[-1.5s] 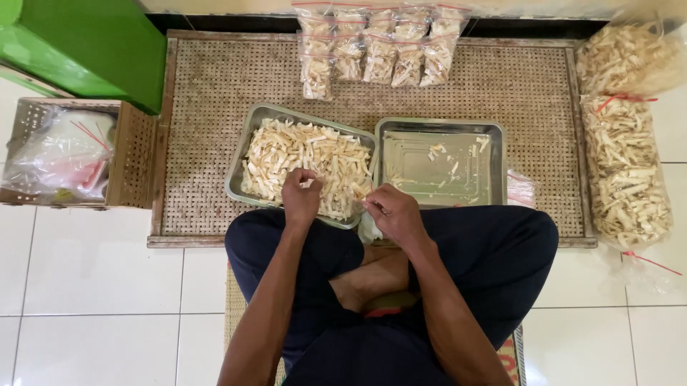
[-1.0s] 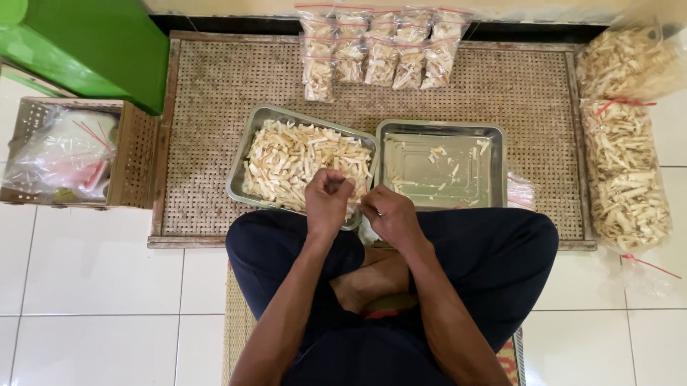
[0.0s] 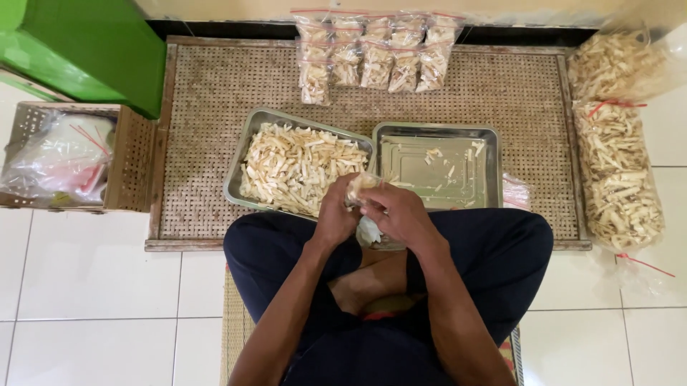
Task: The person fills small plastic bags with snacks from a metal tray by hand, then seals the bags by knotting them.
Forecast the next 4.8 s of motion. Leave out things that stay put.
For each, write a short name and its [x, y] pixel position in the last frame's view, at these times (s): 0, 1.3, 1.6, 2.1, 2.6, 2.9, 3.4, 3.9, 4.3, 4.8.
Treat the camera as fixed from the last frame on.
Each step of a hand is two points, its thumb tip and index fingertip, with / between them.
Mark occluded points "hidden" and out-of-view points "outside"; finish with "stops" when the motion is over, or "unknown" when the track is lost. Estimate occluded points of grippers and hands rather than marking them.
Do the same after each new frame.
small clear zip bag of snacks: [361, 189] [359, 194] [360, 195] [356, 187] [353, 194] [360, 196] [382, 188] [377, 194] [364, 197] [366, 199]
left hand: [367, 205]/[359, 172] [365, 207]/[365, 191] [368, 208]/[367, 183] [348, 195]/[343, 176] [330, 185]/[348, 184] [347, 184]/[352, 194] [334, 177]/[320, 176] [328, 173]/[329, 167] [358, 193]/[359, 187] [366, 187]/[363, 189]
right hand: [365, 209]/[363, 196] [361, 211]/[366, 211] [366, 208]/[369, 211] [369, 206]/[365, 189] [371, 213]/[371, 204] [371, 204]/[376, 211] [388, 199]/[394, 207] [381, 206]/[387, 209] [367, 208]/[371, 210] [370, 207]/[377, 213]

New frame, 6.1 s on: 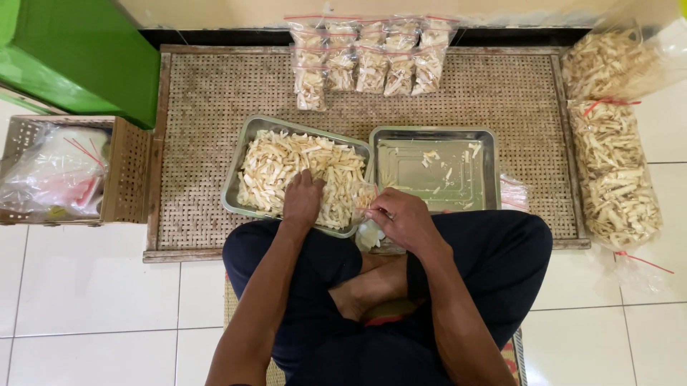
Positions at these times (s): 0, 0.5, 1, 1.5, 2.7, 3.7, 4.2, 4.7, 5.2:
small clear zip bag of snacks: [365, 200] [364, 203] [357, 204] [369, 199] [360, 205] [370, 186] [357, 188] [351, 190] [353, 200]
left hand: [319, 193]/[321, 185] [308, 178]/[310, 173] [355, 196]/[354, 183] [327, 211]/[320, 191] [351, 198]/[350, 196] [377, 214]/[378, 179] [378, 209]/[364, 174] [377, 208]/[364, 168] [372, 228]/[366, 173]
right hand: [370, 214]/[374, 217] [367, 215]/[373, 216] [361, 215]/[365, 217] [370, 212]/[376, 216] [362, 217]/[370, 219] [375, 191]/[379, 187] [369, 185]/[360, 185] [362, 183]/[354, 185] [371, 185]/[358, 195]

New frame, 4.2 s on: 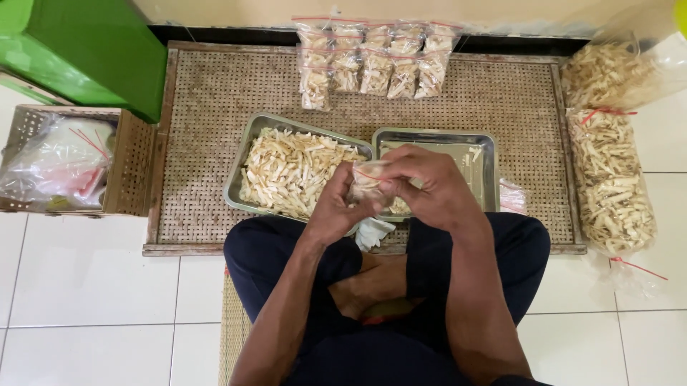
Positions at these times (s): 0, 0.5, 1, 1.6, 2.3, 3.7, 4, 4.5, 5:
small clear zip bag of snacks: [368, 184] [361, 187] [361, 198] [320, 194] [327, 199] [334, 193] stops
left hand: [387, 206]/[374, 172] [385, 206]/[373, 166] [379, 226]/[375, 172] [343, 208]/[322, 183] [346, 209]/[323, 185] [352, 198]/[332, 178] [350, 206]/[333, 180] [351, 206]/[333, 180] [357, 205]/[334, 181]
right hand: [381, 181]/[372, 181] [373, 180]/[365, 181] [380, 183]/[368, 192] [376, 196]/[377, 193] [353, 204]/[356, 206] [347, 198]/[347, 198] [337, 189]/[340, 190] stops

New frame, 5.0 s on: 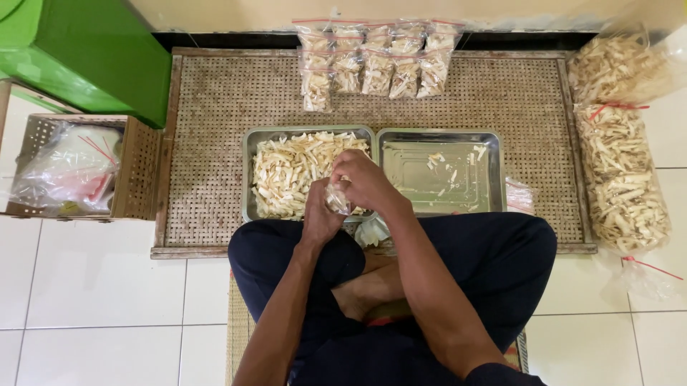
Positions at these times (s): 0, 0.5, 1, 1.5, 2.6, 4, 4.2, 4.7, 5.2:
small clear zip bag of snacks: [337, 197] [328, 192] [328, 189] [331, 192] [330, 190] stops
left hand: [358, 204]/[334, 180] [352, 195]/[324, 177] [352, 193]/[323, 176] [352, 195]/[323, 173] [350, 195]/[321, 174] [350, 191]/[319, 167] [353, 189]/[321, 167] [349, 191]/[324, 169] [355, 192]/[323, 169]
right hand: [334, 187]/[338, 185] [367, 196]/[371, 197] [366, 198]/[365, 202] [341, 186]/[339, 183] [363, 201]/[364, 201] [361, 199]/[363, 199] [360, 203]/[362, 200] [359, 202]/[363, 202] [354, 201]/[360, 208]

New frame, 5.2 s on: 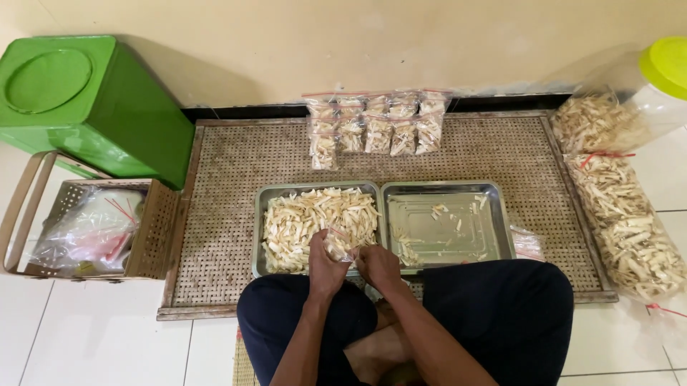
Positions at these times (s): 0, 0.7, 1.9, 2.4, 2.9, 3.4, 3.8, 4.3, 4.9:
small clear zip bag of snacks: [339, 246] [340, 246] [337, 247] [336, 248] [363, 237] [385, 243] [398, 255] [386, 252] [381, 247]
left hand: [360, 250]/[329, 230] [357, 251]/[329, 230] [357, 251]/[336, 237] [357, 255]/[330, 233] [381, 254]/[367, 224] [389, 240]/[383, 224] [380, 233]/[388, 234] [368, 228]/[376, 233] [360, 228]/[368, 230]
right hand: [360, 259]/[366, 266] [365, 252]/[370, 265] [347, 241]/[345, 242] [346, 255]/[350, 258] [374, 223]/[369, 224] [398, 223]/[393, 225] [414, 228]/[408, 236] [399, 231]/[398, 235] [399, 230]/[395, 229]

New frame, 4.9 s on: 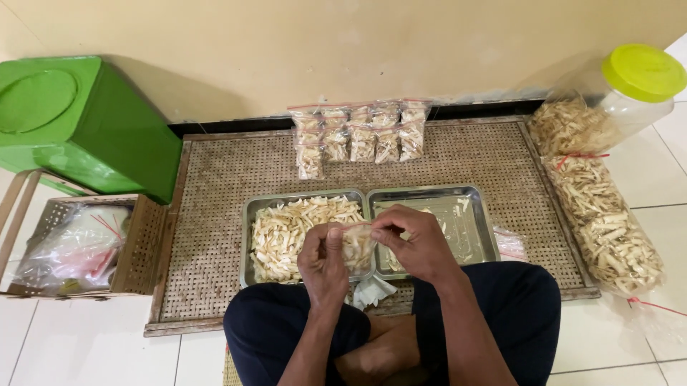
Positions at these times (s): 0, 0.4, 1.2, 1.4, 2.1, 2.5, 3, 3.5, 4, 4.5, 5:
small clear zip bag of snacks: [356, 249] [357, 248] [359, 250] [361, 250] [366, 249] [369, 229] [359, 255] [346, 233] [340, 158] [334, 160] [330, 155]
left hand: [336, 231]/[344, 233] [332, 227]/[339, 230] [359, 232]/[354, 230] [360, 232]/[359, 234] [356, 232]/[350, 239] [354, 232]/[355, 218] [346, 235]/[375, 246] [322, 228]/[346, 228] [318, 241]/[344, 244] [322, 243]/[339, 243] [325, 252]/[323, 251]
right hand: [373, 232]/[369, 231] [376, 226]/[371, 214] [371, 228]/[373, 236] [370, 231]/[371, 239] [374, 236]/[380, 245] [376, 226]/[375, 231] [371, 246]/[360, 233] [359, 224]/[355, 223] [353, 156]/[350, 155] [353, 156]/[357, 154] [371, 262]/[370, 253]

